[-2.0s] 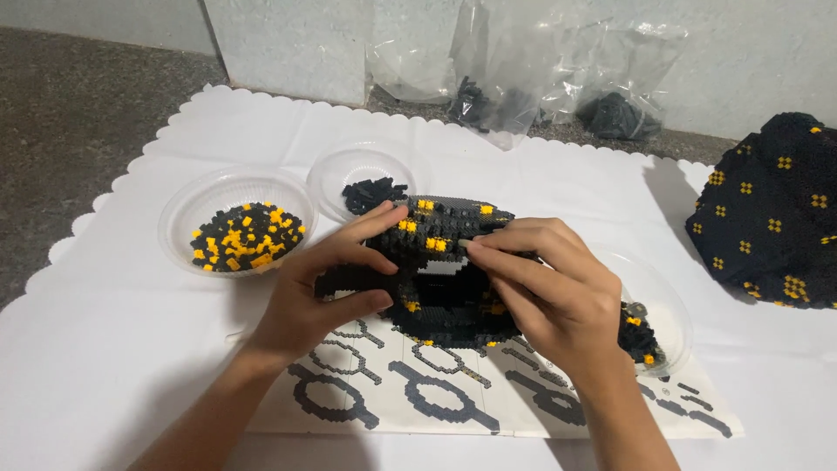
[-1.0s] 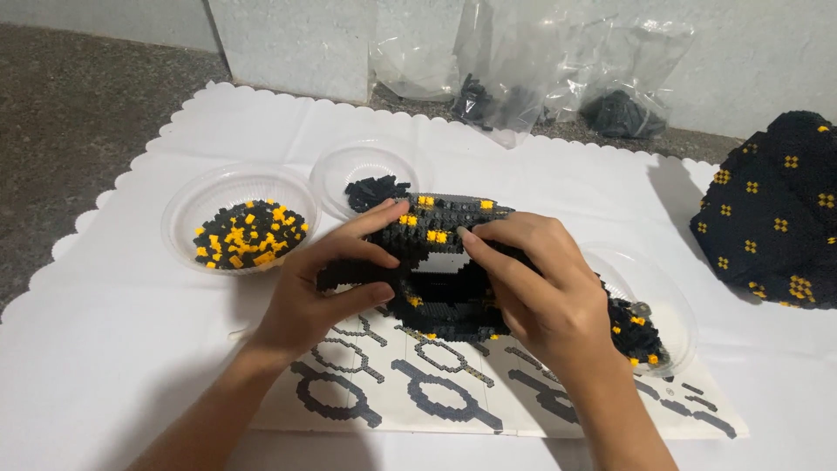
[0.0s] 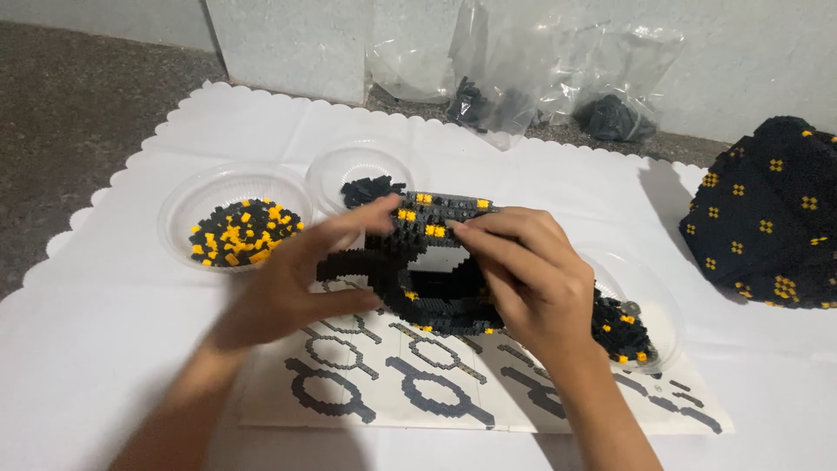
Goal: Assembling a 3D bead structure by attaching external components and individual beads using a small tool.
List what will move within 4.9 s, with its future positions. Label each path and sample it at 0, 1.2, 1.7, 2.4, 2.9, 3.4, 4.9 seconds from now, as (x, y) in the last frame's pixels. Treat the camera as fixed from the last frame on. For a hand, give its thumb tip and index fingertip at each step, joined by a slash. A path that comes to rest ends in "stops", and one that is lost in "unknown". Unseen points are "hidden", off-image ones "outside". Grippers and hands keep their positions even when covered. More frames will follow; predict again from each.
black and yellow hollow bead structure with side arms: (437, 262) (459, 270) (462, 273) (465, 271) (457, 278) (455, 262) (458, 272)
small white plastic mallet: hidden (481, 240) (463, 233) (491, 251) (479, 250) (503, 273) (479, 237)
left hand: (379, 301)/(388, 229) (440, 257)/(479, 217) (421, 269)/(448, 217) (436, 278)/(485, 225) (431, 272)/(478, 223) (449, 291)/(499, 245) (433, 262)/(464, 223)
right hand: (478, 245)/(459, 231) (481, 242)/(495, 192) (477, 244)/(498, 188) (493, 246)/(524, 176) (485, 249)/(526, 178) (496, 249)/(537, 172) (484, 237)/(529, 171)

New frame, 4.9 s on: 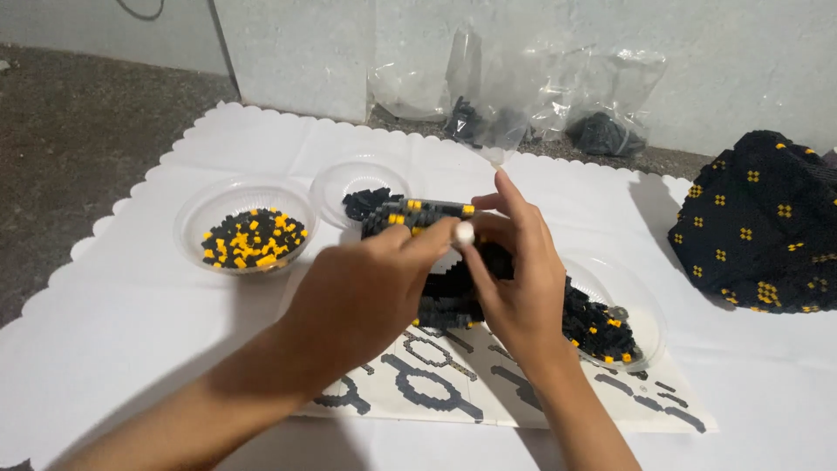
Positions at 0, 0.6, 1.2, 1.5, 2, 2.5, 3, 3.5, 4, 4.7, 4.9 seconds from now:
black and yellow hollow bead structure with side arms: (441, 267) (439, 259) (433, 254) (439, 246) (430, 254) (437, 257) stops
small white plastic mallet: (460, 235) (404, 234) hidden hidden hidden hidden hidden hidden hidden hidden hidden
left hand: (419, 258)/(447, 223) (376, 256)/(401, 211) (406, 348)/(387, 252) (429, 293)/(399, 181) (407, 318)/(389, 201) (411, 327)/(393, 203) (416, 314)/(392, 196) stops
right hand: (464, 236)/(501, 176) (473, 234)/(503, 174) (476, 227)/(506, 172) (491, 219)/(520, 169) (544, 214)/(553, 184) (620, 228)/(617, 230) (569, 336)/(563, 293) (592, 314)/(573, 287) (599, 319)/(575, 274) (603, 313)/(579, 267) (606, 340)/(589, 303)

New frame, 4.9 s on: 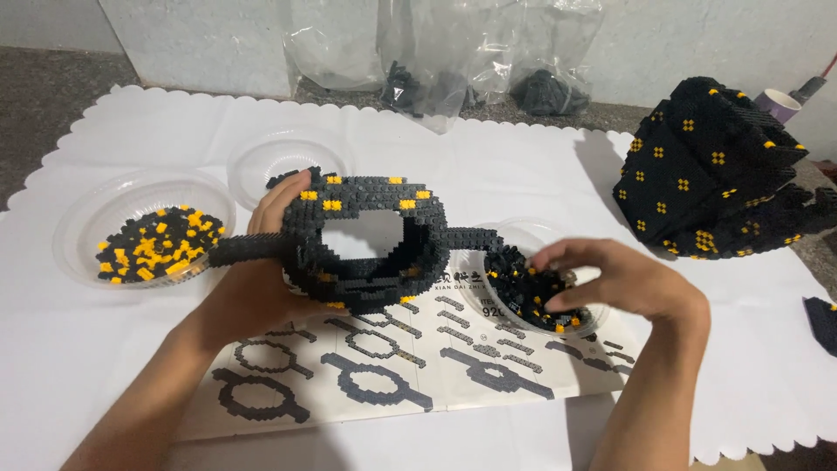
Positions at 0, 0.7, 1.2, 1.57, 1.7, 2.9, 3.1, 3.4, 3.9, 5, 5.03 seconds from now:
small black bead piece: hidden hidden hidden hidden hidden (401, 206) (392, 226) (391, 213) (387, 217) stops
left hand: (348, 307)/(303, 180) (348, 308)/(303, 181) (348, 309)/(301, 182) (347, 313)/(302, 181) (347, 307)/(302, 182) (352, 322)/(306, 195) stops
right hand: (551, 308)/(534, 271) (538, 286)/(515, 254) (543, 283)/(520, 241) (543, 280)/(518, 239) (541, 276)/(518, 238) (406, 220)/(412, 199) (395, 235)/(398, 199) (396, 222)/(405, 189) (398, 223)/(408, 187) (396, 218)/(404, 195) (396, 218)/(404, 195)

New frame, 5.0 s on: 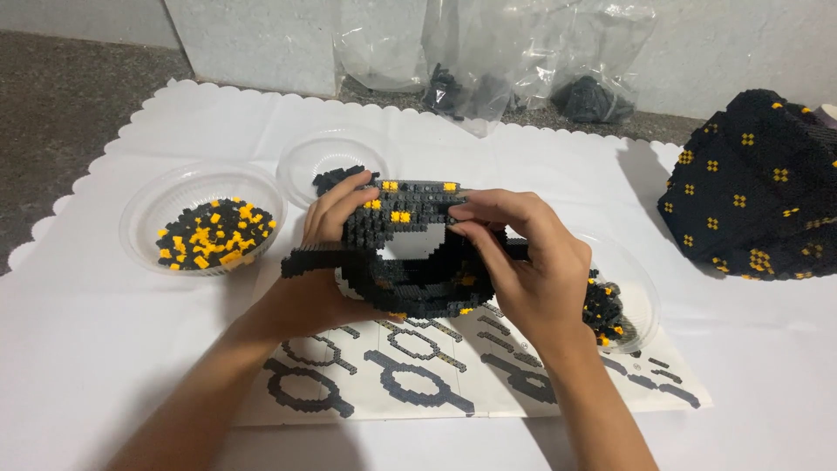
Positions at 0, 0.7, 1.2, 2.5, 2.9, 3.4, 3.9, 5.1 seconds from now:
left hand: (408, 312)/(374, 196) (409, 311)/(375, 196) (410, 317)/(369, 200) (409, 317)/(369, 202) (411, 316)/(368, 202) (409, 319)/(368, 203) (410, 316)/(369, 202) (403, 329)/(365, 202)
right hand: (461, 223)/(473, 201) (465, 220)/(458, 206) (467, 224)/(458, 197) (461, 226)/(476, 189) (460, 226)/(471, 190) (459, 227)/(470, 194) (465, 224)/(463, 195) (444, 237)/(444, 182)

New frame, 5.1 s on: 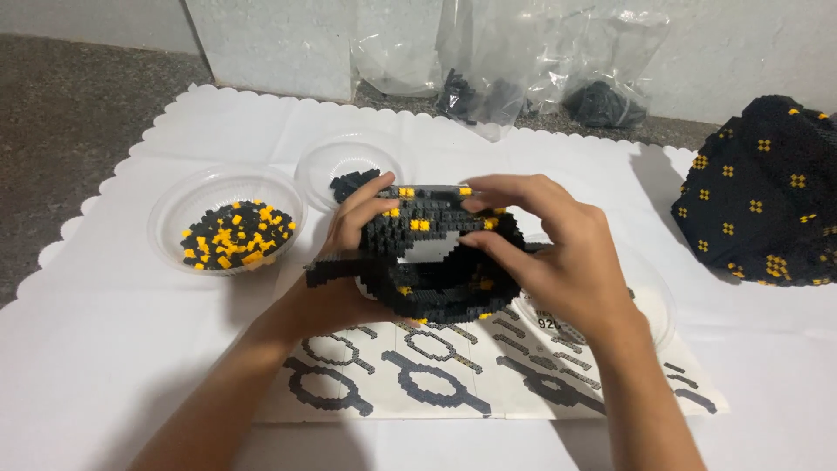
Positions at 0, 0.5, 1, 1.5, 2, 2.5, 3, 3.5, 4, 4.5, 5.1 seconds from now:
black and yellow hollow bead structure with side arms: (438, 255) (441, 258) (447, 262) (450, 265) (449, 266) (446, 263) (446, 261) (446, 262) (444, 257) (444, 255) (418, 234)
small white plastic mallet: hidden hidden hidden (447, 253) (442, 247) (421, 247) (417, 248) (304, 192) hidden hidden (237, 372)
left hand: (425, 329)/(391, 204) (352, 312)/(329, 235) (288, 389)/(316, 371) (363, 298)/(391, 265) (375, 295)/(380, 263) (352, 311)/(359, 264) (352, 314)/(362, 268) (242, 259)/(261, 220) (251, 351)/(248, 317) (423, 234)/(420, 196) (371, 250)/(385, 203)
right hand: (468, 239)/(470, 186) (470, 238)/(473, 215) (477, 238)/(483, 204) (478, 241)/(486, 188) (478, 241)/(483, 196) (476, 242)/(483, 196) (475, 242)/(481, 204) (476, 243)/(483, 209) (476, 235)/(479, 199) (481, 229)/(508, 181) (417, 240)/(417, 226)

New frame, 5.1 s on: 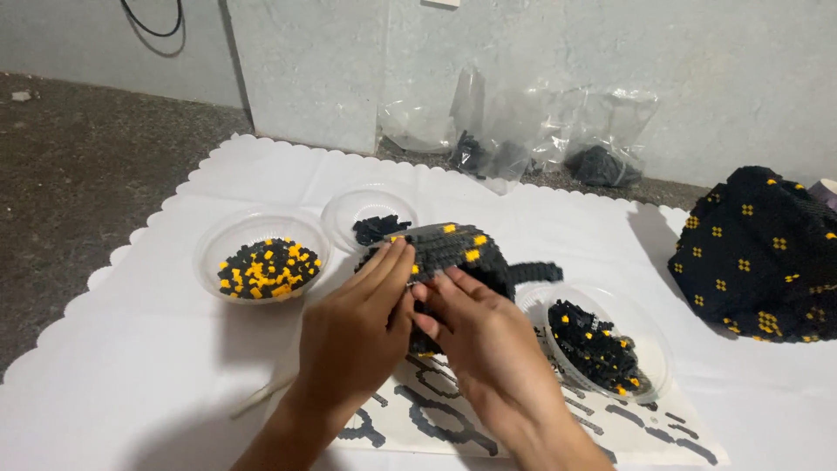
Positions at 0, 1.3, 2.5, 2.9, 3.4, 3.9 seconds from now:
left hand: (397, 286)/(411, 247) (418, 295)/(438, 269) (419, 302)/(442, 277) (421, 298)/(443, 274) (428, 288)/(436, 273) (434, 284)/(437, 270)
right hand: (438, 279)/(437, 268) (452, 275)/(449, 289) (440, 293)/(457, 300) (442, 287)/(459, 294) (448, 307)/(461, 295) (451, 303)/(458, 297)

